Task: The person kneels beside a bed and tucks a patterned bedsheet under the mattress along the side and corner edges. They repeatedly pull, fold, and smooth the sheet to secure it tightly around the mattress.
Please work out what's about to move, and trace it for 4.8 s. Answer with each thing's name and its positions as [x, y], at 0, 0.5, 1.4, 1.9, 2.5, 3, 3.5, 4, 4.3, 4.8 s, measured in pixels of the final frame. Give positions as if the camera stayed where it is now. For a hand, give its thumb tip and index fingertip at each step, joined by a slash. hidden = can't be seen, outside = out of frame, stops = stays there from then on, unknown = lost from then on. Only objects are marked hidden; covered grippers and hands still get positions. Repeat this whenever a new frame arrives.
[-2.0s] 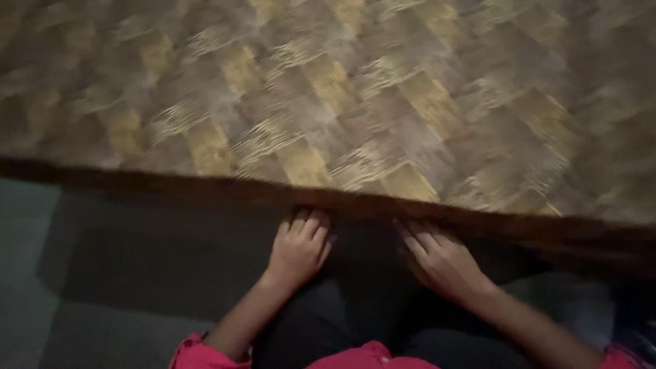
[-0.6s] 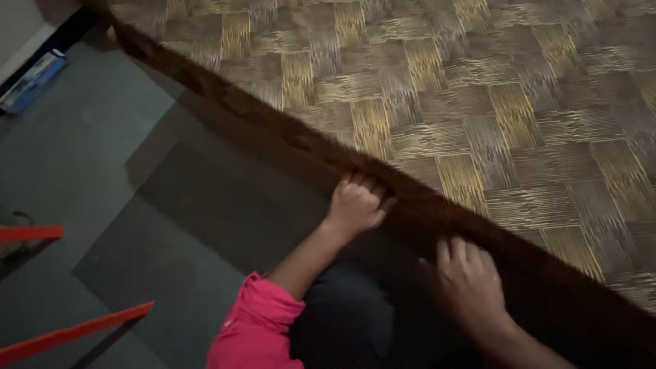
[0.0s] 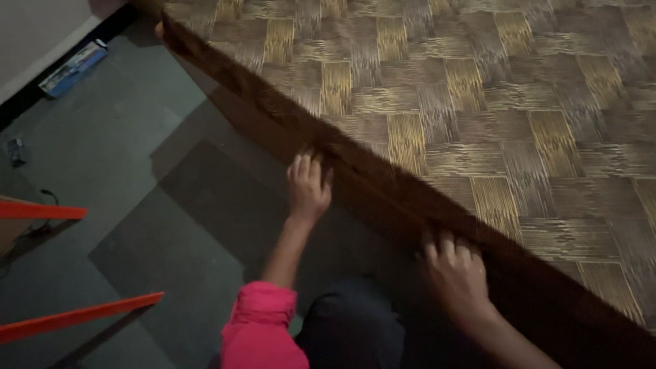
brown and gold patterned bedsheet: [456, 113] [467, 108] [438, 85] [432, 79] [423, 91] [432, 101] [434, 108] [450, 108] [450, 120] [457, 116]
left hand: [331, 172]/[318, 156] [322, 153]/[317, 143] [262, 139]/[261, 129] [251, 120]/[244, 111] [232, 100]/[227, 100] [224, 94]/[216, 93] [227, 106]/[229, 107] [294, 158]/[293, 144] [291, 149]/[287, 134] [333, 175]/[330, 165]
right hand: [422, 255]/[430, 227] [418, 255]/[430, 226] [350, 246]/[351, 211] [300, 190]/[292, 158] [278, 158]/[277, 144] [276, 161]/[278, 148] [291, 198]/[300, 159] [298, 182]/[302, 160] [299, 192]/[303, 159] [349, 219]/[366, 187]

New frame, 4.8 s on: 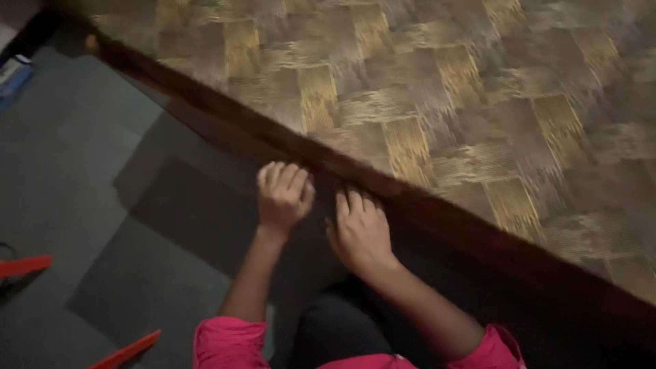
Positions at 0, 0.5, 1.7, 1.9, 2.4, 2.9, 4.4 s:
brown and gold patterned bedsheet: [420, 103] [452, 118] [475, 122] [493, 130] [524, 142] [531, 147] [543, 144]
left hand: [306, 179]/[300, 170] [326, 172]/[318, 162] [391, 221]/[388, 199] [423, 239]/[420, 212] [439, 238]/[441, 212] [464, 259]/[474, 241] [508, 255]/[507, 227]
right hand: [328, 223]/[341, 188] [338, 205]/[344, 197] [438, 260]/[443, 224] [436, 256]/[443, 229] [459, 259]/[465, 224] [495, 274]/[498, 246] [529, 268]/[535, 248]

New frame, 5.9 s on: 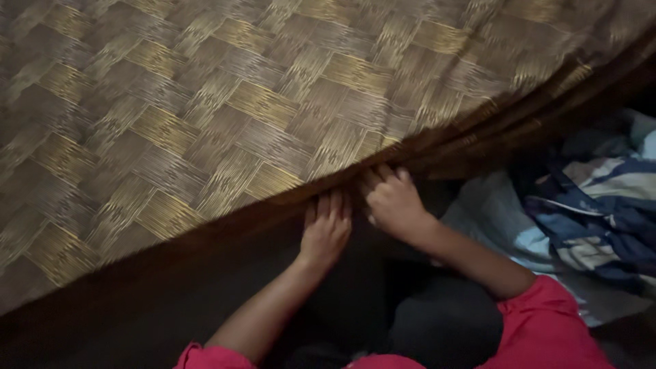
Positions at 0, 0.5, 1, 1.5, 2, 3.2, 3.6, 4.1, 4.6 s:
brown and gold patterned bedsheet: [272, 108] [288, 102] [293, 99] [296, 97] [304, 101] [304, 95] [294, 95] [232, 5] outside
left hand: [346, 216]/[343, 192] [380, 203]/[377, 179] [405, 186]/[404, 175] [403, 141]/[401, 143] [424, 140]/[416, 141] [419, 205]/[396, 188] [396, 244]/[401, 205] [328, 190]/[341, 154] [291, 221]/[300, 185]
right hand: [368, 205]/[362, 184] [410, 189]/[421, 167] [410, 188]/[424, 166] [400, 203]/[415, 172] [389, 197]/[402, 164] [440, 182]/[446, 170] [483, 147]/[486, 141] [453, 167]/[474, 149] [402, 192]/[421, 186]

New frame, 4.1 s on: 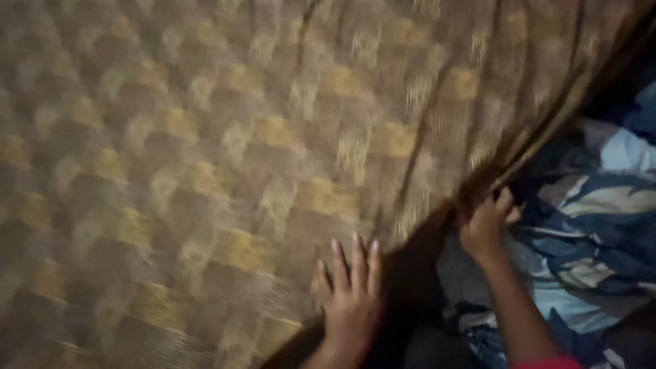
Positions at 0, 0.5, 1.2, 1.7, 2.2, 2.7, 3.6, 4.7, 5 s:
brown and gold patterned bedsheet: [251, 159] [140, 72] outside outside outside outside [312, 70] [324, 98] [304, 127]
left hand: [368, 274]/[370, 242] [338, 301]/[336, 267] [309, 322]/[282, 286] outside/[265, 359] [350, 295]/[312, 276] [402, 168]/[362, 190] [373, 187]/[367, 194] [354, 209]/[349, 209] [355, 215]/[347, 215]
right hand: [456, 205]/[468, 184] [418, 236]/[432, 223] outside/[408, 345] [461, 273]/[464, 259] [432, 205]/[430, 196] [531, 177]/[523, 152] [472, 105]/[467, 74] [447, 123]/[435, 115] [456, 128]/[443, 120]

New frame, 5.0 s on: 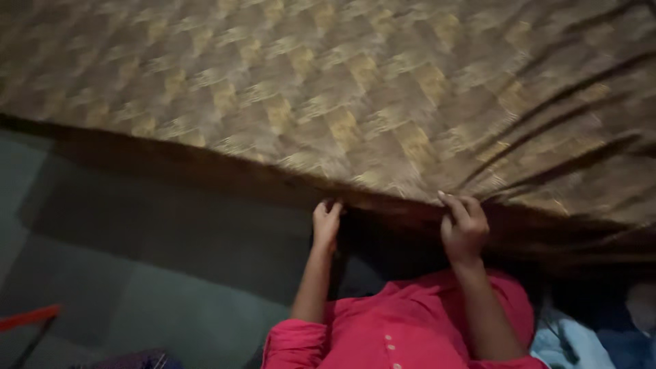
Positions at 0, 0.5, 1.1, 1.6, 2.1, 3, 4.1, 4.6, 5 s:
brown and gold patterned bedsheet: [354, 108] [338, 108] [337, 102] [344, 109] [358, 107] [342, 96] [362, 78] [385, 81] [408, 82]
left hand: [338, 200]/[335, 196] [297, 191]/[289, 184] [299, 189]/[298, 189] [293, 184]/[287, 179] [302, 183]/[286, 166] [337, 207]/[321, 191] [341, 194]/[348, 190] [348, 198]/[356, 198] [366, 207]/[368, 198]
right hand: [448, 210]/[441, 193] [317, 207]/[321, 184] [308, 208]/[309, 187] [307, 220]/[314, 192] [405, 173]/[423, 155] [362, 172]/[361, 160] [596, 249]/[617, 256] outside outside

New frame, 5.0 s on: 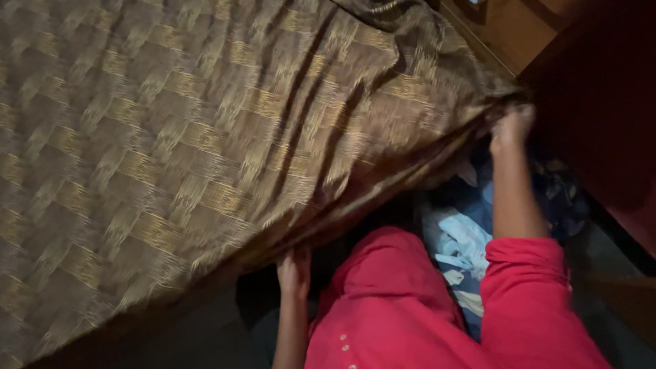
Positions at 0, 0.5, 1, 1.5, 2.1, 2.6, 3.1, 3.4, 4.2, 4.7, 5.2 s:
brown and gold patterned bedsheet: [220, 138] [225, 138] [215, 140] [191, 159] [199, 160] [236, 158] [228, 174] [221, 187] [210, 193] [216, 184] [215, 179]
left hand: [292, 246]/[288, 236] [288, 241]/[276, 232] [293, 241]/[278, 232] [303, 238]/[299, 235] [302, 260]/[301, 259] [282, 248]/[269, 248] [302, 251]/[294, 252] [290, 269]/[269, 279] [253, 256]/[249, 228] [260, 236]/[262, 209] [271, 224]/[265, 214]
right hand: [513, 99]/[517, 98] [391, 161]/[391, 140] [370, 177]/[377, 155] [338, 184]/[330, 167] [325, 158]/[339, 162] [344, 139]/[353, 146] [351, 117]/[368, 127] [352, 110]/[370, 121] [362, 112]/[375, 117] [359, 134]/[369, 128] [303, 236]/[295, 215]

